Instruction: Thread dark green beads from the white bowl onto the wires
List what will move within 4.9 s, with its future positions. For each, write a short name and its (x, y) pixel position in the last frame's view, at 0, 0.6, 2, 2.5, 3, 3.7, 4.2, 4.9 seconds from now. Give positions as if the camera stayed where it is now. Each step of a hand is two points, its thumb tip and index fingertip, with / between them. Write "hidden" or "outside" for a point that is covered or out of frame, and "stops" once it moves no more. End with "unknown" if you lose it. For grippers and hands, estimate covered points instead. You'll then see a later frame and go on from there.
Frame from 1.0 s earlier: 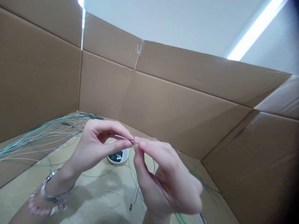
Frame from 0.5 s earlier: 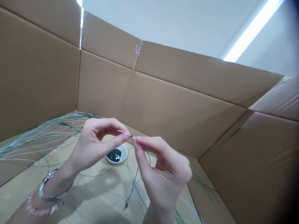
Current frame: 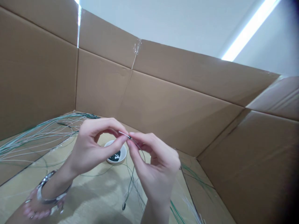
green and white beaded wire pair: (133, 171) (131, 164) (124, 151) (120, 132) (115, 123) (118, 127) (124, 148) (108, 131)
dark green bead: (129, 137) (134, 136) (126, 135) (121, 140) (120, 134) (103, 113) (114, 131) (118, 131)
left hand: (124, 135)/(128, 136) (118, 128)/(123, 115) (129, 133)/(127, 133) (117, 114)/(116, 118) (107, 103)/(106, 106) (74, 89)/(77, 92) (102, 100)/(100, 103) (78, 94)/(78, 94)
right hand: (129, 143)/(128, 136) (133, 140)/(133, 137) (123, 137)/(126, 139) (120, 142)/(122, 143) (124, 130)/(120, 134) (122, 134)/(115, 134) (114, 127)/(111, 130) (113, 145)/(108, 139)

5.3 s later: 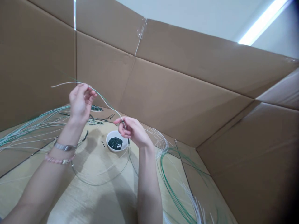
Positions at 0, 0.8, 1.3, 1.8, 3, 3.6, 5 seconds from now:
green and white beaded wire pair: (127, 137) (150, 119) (144, 119) (144, 119) (143, 132) (145, 134) (138, 141)
left hand: (88, 85)/(88, 87) (137, 120)/(129, 129) (131, 114)/(119, 123) (129, 114)/(128, 119) (123, 115)/(121, 118) (109, 103)/(108, 106) (103, 99)/(103, 100)
right hand: (123, 117)/(115, 124) (138, 116)/(137, 110) (132, 115)/(131, 115) (132, 115)/(133, 113) (132, 125)/(135, 125) (135, 125)/(137, 127) (133, 126)/(133, 130)

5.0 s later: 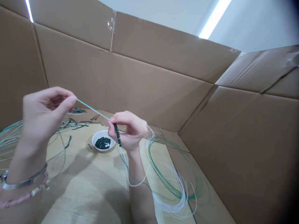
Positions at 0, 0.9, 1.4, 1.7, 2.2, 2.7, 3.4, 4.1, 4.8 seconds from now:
green and white beaded wire pair: (118, 135) (116, 113) (115, 112) (118, 126) (121, 142) (115, 145) (130, 169) (126, 212) (117, 168)
dark green bead: hidden hidden hidden hidden hidden hidden hidden (94, 139) (98, 153)
left hand: (76, 99)/(76, 101) (109, 114)/(101, 124) (106, 114)/(105, 120) (111, 128)/(108, 133) (93, 134)/(90, 134) (92, 142)/(90, 141) (81, 119)/(81, 120) (100, 147)/(92, 138) (106, 161)/(100, 148)
right hand: (110, 121)/(110, 125) (120, 107)/(114, 111) (167, 106)/(160, 106) (173, 109)/(168, 115) (150, 106)/(146, 107) (144, 107)/(138, 110) unknown

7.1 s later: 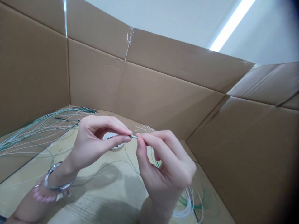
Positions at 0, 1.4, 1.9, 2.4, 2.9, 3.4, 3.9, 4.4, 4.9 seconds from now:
green and white beaded wire pair: (135, 137) (127, 126) (135, 155) (135, 154) (133, 152) (137, 155) (130, 154) (134, 149) (132, 149)
dark green bead: (130, 136) (136, 133) (133, 130) (131, 131) (131, 132) (135, 131) hidden hidden hidden
left hand: (132, 139)/(132, 136) (107, 115)/(110, 117) (102, 109)/(100, 89) (127, 131)/(127, 134) (124, 130)/(122, 135) (110, 117)/(103, 124) (122, 124)/(117, 129) (101, 123)/(100, 122) (101, 139)/(100, 139)
right hand: (140, 138)/(136, 139) (138, 130)/(137, 137) (133, 128)/(134, 134) (132, 128)/(131, 132) (131, 133)/(131, 133) (134, 132)/(134, 133) (122, 145)/(120, 131) (128, 118)/(127, 123) (135, 114)/(130, 113)

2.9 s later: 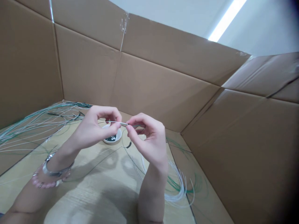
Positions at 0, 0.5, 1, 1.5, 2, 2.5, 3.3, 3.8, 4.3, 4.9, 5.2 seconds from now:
green and white beaded wire pair: (129, 145) (133, 147) (127, 147) (130, 142) (128, 142) (128, 139) (133, 148) stops
left hand: (120, 124)/(118, 129) (104, 111)/(98, 118) (118, 117)/(113, 123) (97, 117)/(96, 117) (98, 134)/(97, 133) unknown
right hand: (126, 126)/(127, 126) (130, 125)/(130, 126) (118, 139)/(116, 125) (124, 111)/(124, 116) (131, 107)/(126, 106) (135, 105)/(131, 106) (141, 133)/(139, 135) (144, 134)/(142, 137) stops

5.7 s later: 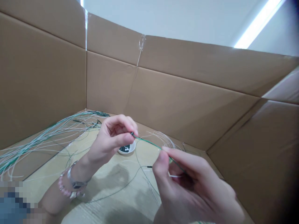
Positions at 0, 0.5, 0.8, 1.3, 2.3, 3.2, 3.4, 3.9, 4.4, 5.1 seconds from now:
green and white beaded wire pair: (150, 167) (143, 140) (144, 140) stops
dark green bead: (132, 134) (136, 135) (134, 131) (139, 137) (139, 137) (141, 139) (139, 136) (141, 139) stops
left hand: (136, 137)/(132, 133) (139, 138)/(135, 135) (138, 132)/(133, 130) (140, 137)/(139, 134) (140, 137)/(142, 135) (140, 139)/(142, 139) (139, 138)/(141, 136) (143, 139)/(143, 138) (142, 138)/(144, 138) (140, 138)/(142, 139)
right hand: (160, 148)/(160, 150) (140, 156)/(143, 142) (144, 150)/(143, 152) (151, 141)/(151, 142) (153, 141)/(150, 145) (153, 141)/(150, 144) (150, 141)/(147, 144) (151, 142)/(148, 144) stops

